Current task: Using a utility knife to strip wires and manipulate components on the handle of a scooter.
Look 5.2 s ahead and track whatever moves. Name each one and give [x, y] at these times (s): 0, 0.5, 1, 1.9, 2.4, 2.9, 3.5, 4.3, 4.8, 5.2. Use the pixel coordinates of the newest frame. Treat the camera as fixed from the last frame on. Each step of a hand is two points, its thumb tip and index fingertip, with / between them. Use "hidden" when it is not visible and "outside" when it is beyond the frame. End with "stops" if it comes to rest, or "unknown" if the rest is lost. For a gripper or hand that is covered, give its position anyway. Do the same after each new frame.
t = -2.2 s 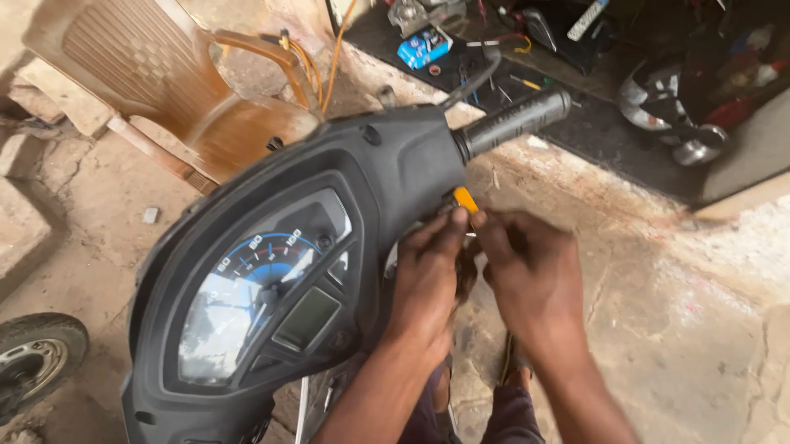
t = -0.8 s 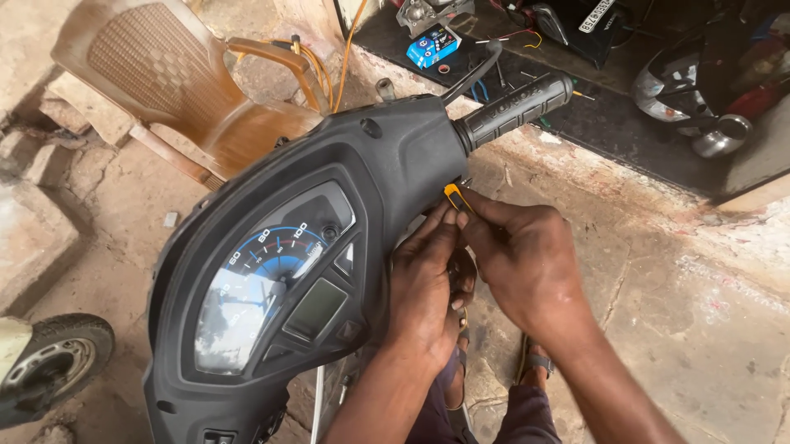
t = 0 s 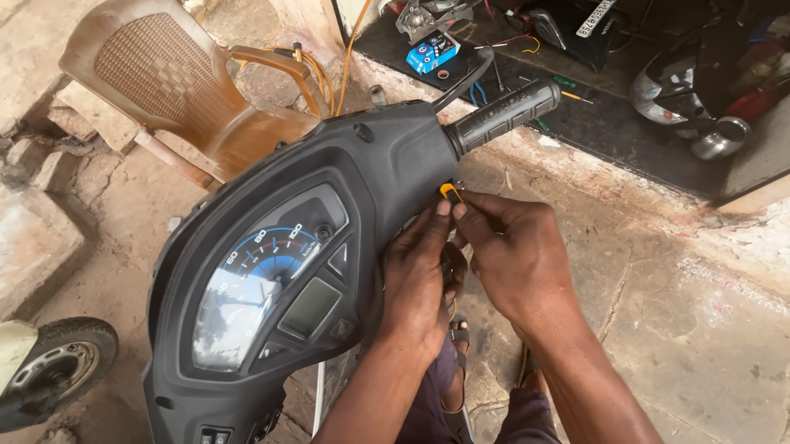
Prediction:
yellow utility knife: [452, 195] [450, 198] [452, 203] [454, 200] [453, 196] [506, 245] [554, 279] [579, 292] [565, 305] [554, 312]
black switch with yellow wires: [447, 270] [449, 270] [451, 270] hidden hidden [443, 256] [480, 267] [521, 268] [513, 273] [497, 274]
left hand: [444, 208]/[468, 209] [445, 216]/[467, 217] [440, 210]/[466, 209] [445, 210]/[467, 201] [444, 207]/[470, 214] [420, 243]/[446, 207] [459, 252]/[482, 222] [472, 226]/[483, 217] [474, 210]/[492, 208] [452, 207]/[474, 206]
right hand: [459, 209]/[452, 199] [466, 218]/[461, 193] [465, 213]/[451, 238] [462, 221]/[453, 204] [462, 216]/[451, 201] [504, 238]/[484, 243] [505, 275]/[502, 254] [515, 285]/[523, 268] [505, 288]/[512, 277] [492, 293]/[506, 279]

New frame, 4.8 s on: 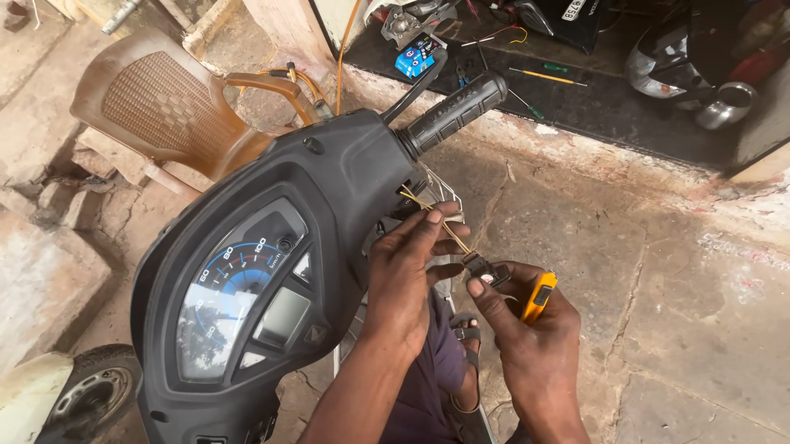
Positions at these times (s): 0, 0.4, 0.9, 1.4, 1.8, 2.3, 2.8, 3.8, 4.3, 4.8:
yellow utility knife: [538, 300] [525, 308] [498, 259] [537, 232] [520, 259] [519, 262] [469, 221] [475, 214] [472, 217] [457, 224]
black switch with yellow wires: [484, 271] [466, 273] [447, 244] [488, 219] [484, 237] [478, 237] [434, 213] [425, 198] [431, 208] [438, 218]
left hand: [437, 214]/[458, 210] [415, 213]/[438, 209] [394, 208]/[421, 194] [431, 205]/[440, 195] [431, 204]/[440, 194] [419, 212]/[438, 214] [267, 116]/[286, 105] [337, 138]/[349, 170] [337, 139]/[348, 172] [339, 149]/[356, 177]
right hand: [477, 286]/[487, 276] [462, 293]/[479, 278] [451, 260]/[459, 237] [486, 232]/[501, 212] [484, 256]/[500, 229] [461, 256]/[481, 236] [421, 222]/[433, 210] [426, 202]/[422, 194] [421, 214]/[417, 207] [423, 218]/[413, 205]

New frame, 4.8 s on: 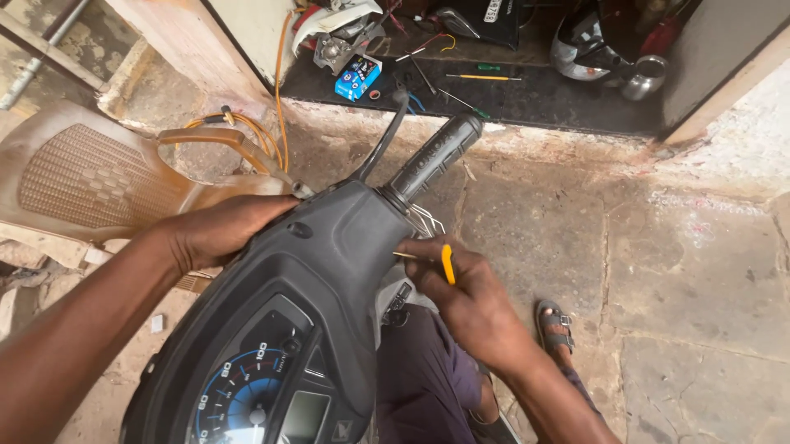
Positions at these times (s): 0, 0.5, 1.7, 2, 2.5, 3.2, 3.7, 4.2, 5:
yellow utility knife: [448, 265] [451, 253] [455, 264] [453, 267] [466, 292] [459, 292] [460, 296] [441, 302] [440, 303]
black switch with yellow wires: [426, 263] [425, 259] [413, 253] [419, 248] [411, 239] [409, 237] [405, 247] [397, 249] [393, 248]
left hand: [297, 204]/[322, 227] [288, 192]/[310, 222] [266, 226]/[288, 226] [258, 232]/[272, 234] [272, 232]/[284, 214] [381, 268]/[317, 164] [395, 277]/[318, 175] [394, 279]/[315, 169] [398, 281]/[333, 164]
right hand: [411, 268]/[396, 253] [398, 269]/[407, 255] [395, 284]/[404, 241] [406, 270]/[411, 234] [405, 253]/[415, 249] [406, 251]/[412, 250] [405, 251]/[414, 255] [402, 248]/[413, 251] [397, 249]/[409, 251]

